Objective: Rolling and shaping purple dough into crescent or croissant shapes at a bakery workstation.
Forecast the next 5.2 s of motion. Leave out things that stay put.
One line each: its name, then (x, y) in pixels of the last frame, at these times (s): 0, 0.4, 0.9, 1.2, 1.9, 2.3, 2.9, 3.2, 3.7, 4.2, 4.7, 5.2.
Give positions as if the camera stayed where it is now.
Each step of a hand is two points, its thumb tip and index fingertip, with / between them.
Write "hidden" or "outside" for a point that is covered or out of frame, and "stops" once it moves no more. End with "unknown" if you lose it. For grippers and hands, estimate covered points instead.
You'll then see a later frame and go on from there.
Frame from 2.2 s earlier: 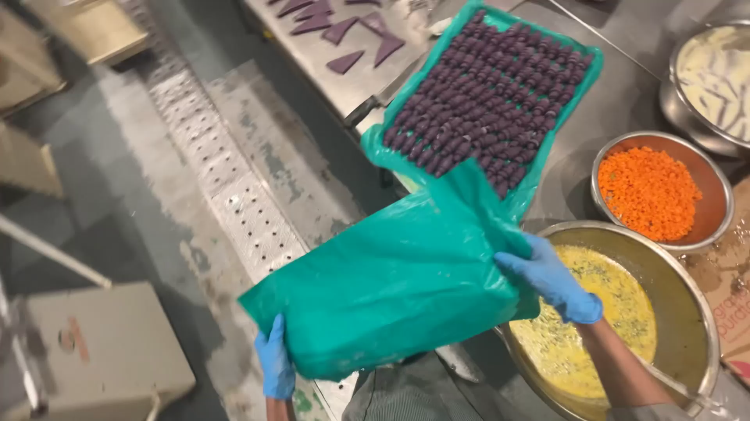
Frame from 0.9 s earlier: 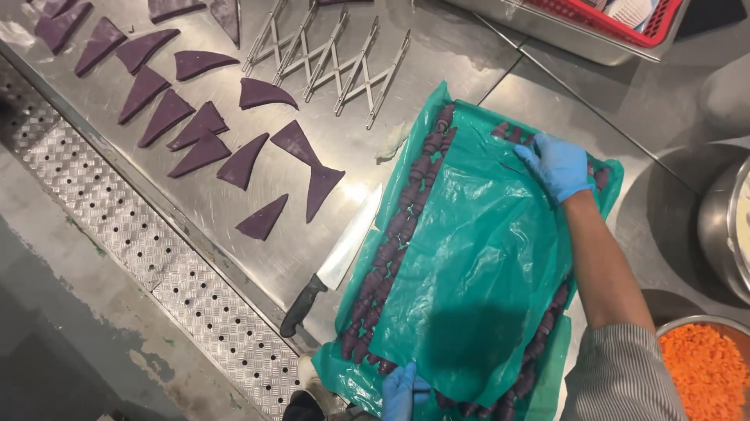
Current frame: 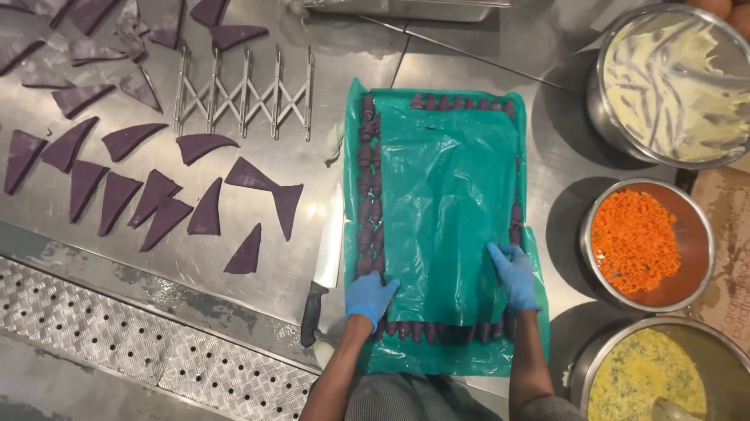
green plastic sheet: (448, 216) (451, 216) (522, 190) (486, 139) (441, 167) (437, 192) (440, 204) (441, 205) (461, 200) (461, 200) hidden hidden
left hand: (397, 281)/(379, 284) (408, 256)/(418, 243) (506, 162)/(524, 153) (411, 86)/(430, 77) (366, 226)/(369, 224) (371, 249)/(370, 253) (380, 275)/(376, 284) (386, 298)/(374, 287) (250, 360)/(230, 309) (59, 296)/(96, 275) outside outside
right hand: (490, 246)/(498, 248) (505, 241)/(521, 235) (535, 249)/(522, 226) (620, 140)/(599, 131) (510, 209)/(503, 208) (505, 235)/(501, 235) (512, 267)/(515, 255) (516, 284)/(526, 263) (338, 277)/(316, 263) (161, 268)/(179, 241) outside outside

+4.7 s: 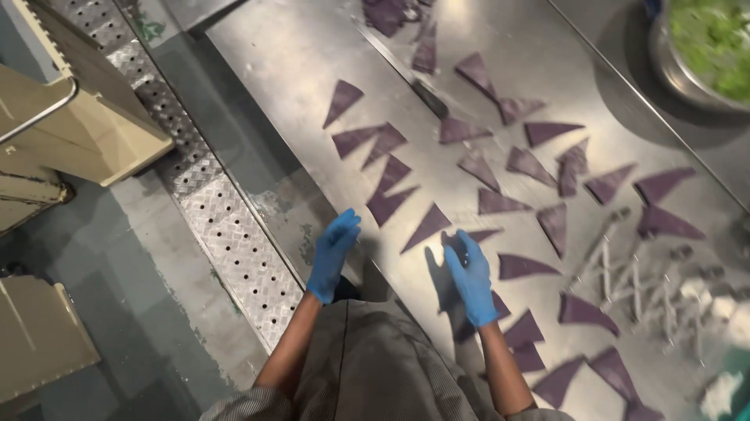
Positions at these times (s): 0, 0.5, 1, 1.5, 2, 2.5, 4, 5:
purple dough triangle: hidden hidden hidden (330, 116) (340, 131) (320, 94) (318, 96) (326, 85)
purple dough triangle: (342, 101) (339, 103) (340, 113) (341, 123) (427, 140) (419, 163) stops
left hand: (355, 231)/(352, 212) (314, 125)/(322, 103) (309, 99)/(320, 93) (326, 106)/(349, 104) (340, 122)/(352, 104) (313, 96)/(323, 92) (293, 147)/(312, 123) (293, 145)/(314, 115)
right hand: (448, 251)/(461, 230) (340, 97)/(350, 73) (343, 97)/(351, 90) (328, 102)/(334, 98) (405, 102)/(413, 97) (317, 119)/(310, 127) (324, 76)/(318, 79) (369, 38)/(366, 40)

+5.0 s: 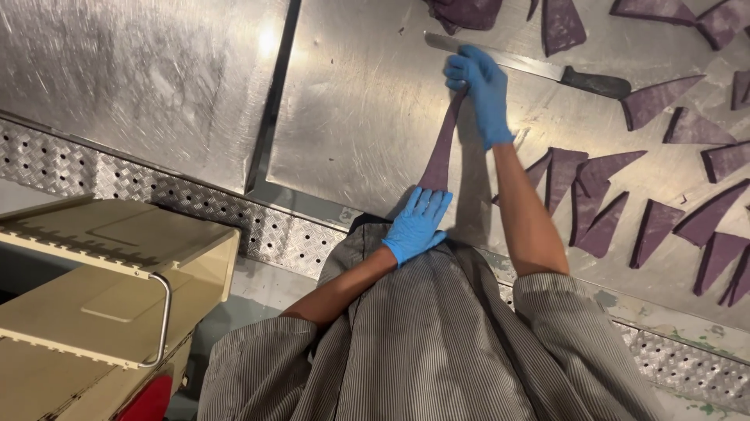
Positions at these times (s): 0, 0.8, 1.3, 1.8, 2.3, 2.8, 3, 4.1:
left hand: (447, 235)/(448, 192) (408, 194)/(416, 187) (428, 188)/(423, 175) (414, 195)/(422, 186) (430, 189)/(423, 180) (435, 189)/(432, 173) (427, 189)/(429, 184) (437, 175)/(438, 163)
right hand: (467, 60)/(453, 58) (450, 203)/(448, 191) (446, 195)/(450, 184) (443, 206)/(448, 190) (436, 197)/(450, 191) (438, 193)/(444, 185) (441, 192)/(443, 178) (441, 180)/(447, 163)

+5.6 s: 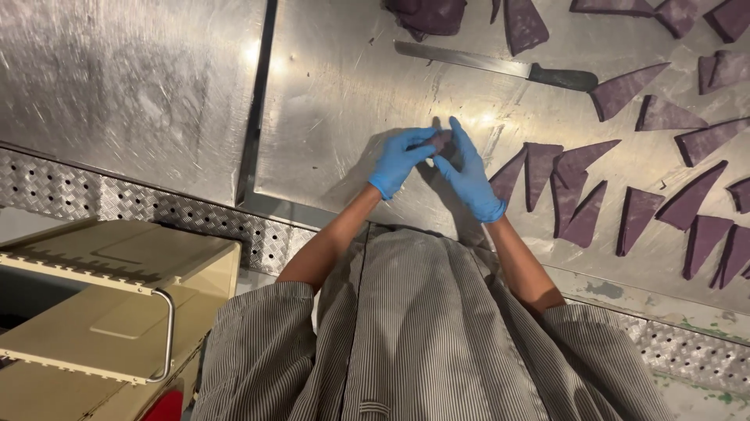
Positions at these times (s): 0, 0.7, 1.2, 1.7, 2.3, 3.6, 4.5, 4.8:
purple dough triangle: (438, 141) (472, 171) (490, 177) (504, 179) (552, 181) outside outside outside
purple dough triangle: (579, 159) (579, 159) (579, 159) (579, 159) (579, 159) (579, 159) (581, 158) (539, 177)
left hand: (431, 148)/(433, 129) (462, 185)/(465, 160) (476, 181)/(480, 162) (489, 183)/(492, 162) (523, 183)/(533, 164) (501, 163)/(504, 135) (584, 169)/(579, 157) (529, 194)/(533, 159)
right hand: (435, 158)/(455, 119) (477, 185)/(481, 141) (500, 185)/(512, 143) (509, 186)/(523, 143) (545, 189)/(559, 153) outside (629, 206)/(630, 197) (571, 188)/(530, 174)

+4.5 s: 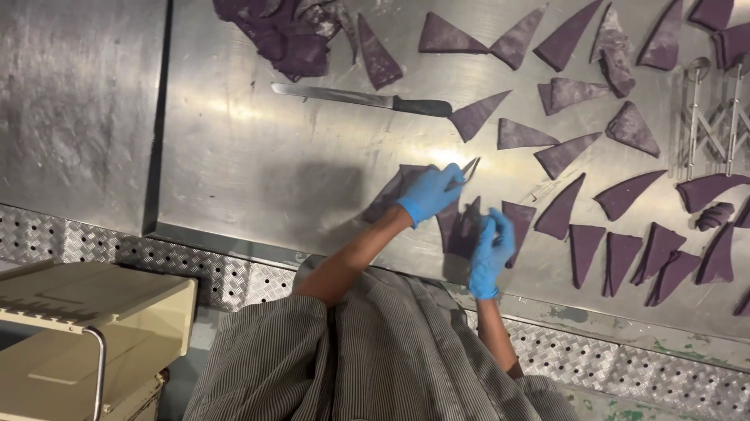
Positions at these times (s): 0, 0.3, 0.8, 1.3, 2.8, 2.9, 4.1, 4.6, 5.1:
purple dough triangle: (457, 180) (407, 197) (310, 208) (303, 201) (297, 192) (299, 189) (298, 191) (295, 184) (298, 182)
left hand: (460, 190)/(457, 180) (398, 214)/(401, 182) (300, 228)/(296, 208) (322, 264)/(318, 223) (289, 238)/(290, 215) (292, 232)/(298, 216) (293, 230)/(293, 215) (302, 221)/(295, 213) (303, 223)/(302, 211)
right hand: (491, 221)/(495, 213) (436, 207)/(403, 196) (314, 196)/(307, 193) (303, 192)/(300, 191) (308, 226)/(305, 202) (308, 237)/(305, 217) (300, 235)/(299, 221) (292, 221)/(298, 208) (302, 222)/(298, 212)

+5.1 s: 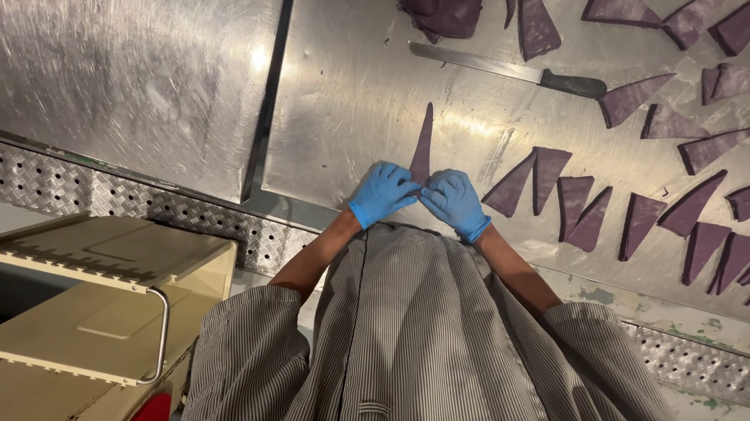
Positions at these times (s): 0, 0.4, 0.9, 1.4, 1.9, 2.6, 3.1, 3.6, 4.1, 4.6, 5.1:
purple dough triangle: (422, 156) (422, 156) (423, 151) (424, 147) (426, 142) (436, 152) (452, 171) (476, 177) (484, 188) (480, 195) (480, 197)
left hand: (414, 200)/(415, 186) (411, 198)/(415, 180) (413, 190)/(415, 178) (416, 184)/(417, 171) (420, 176)/(419, 163) (424, 152)/(427, 142) (442, 179)/(446, 155) (467, 192)/(474, 173) (474, 200)/(482, 178) (470, 205)/(477, 177) (467, 203)/(476, 176)
right hand: (423, 199)/(425, 189) (422, 195)/(424, 185) (421, 189)/(424, 173) (422, 182)/(425, 167) (423, 174)/(428, 158) (436, 164)/(454, 122) (461, 181)/(466, 137) (489, 193)/(499, 140) (499, 197)/(513, 148) (497, 203)/(512, 154) (496, 204)/(511, 160)

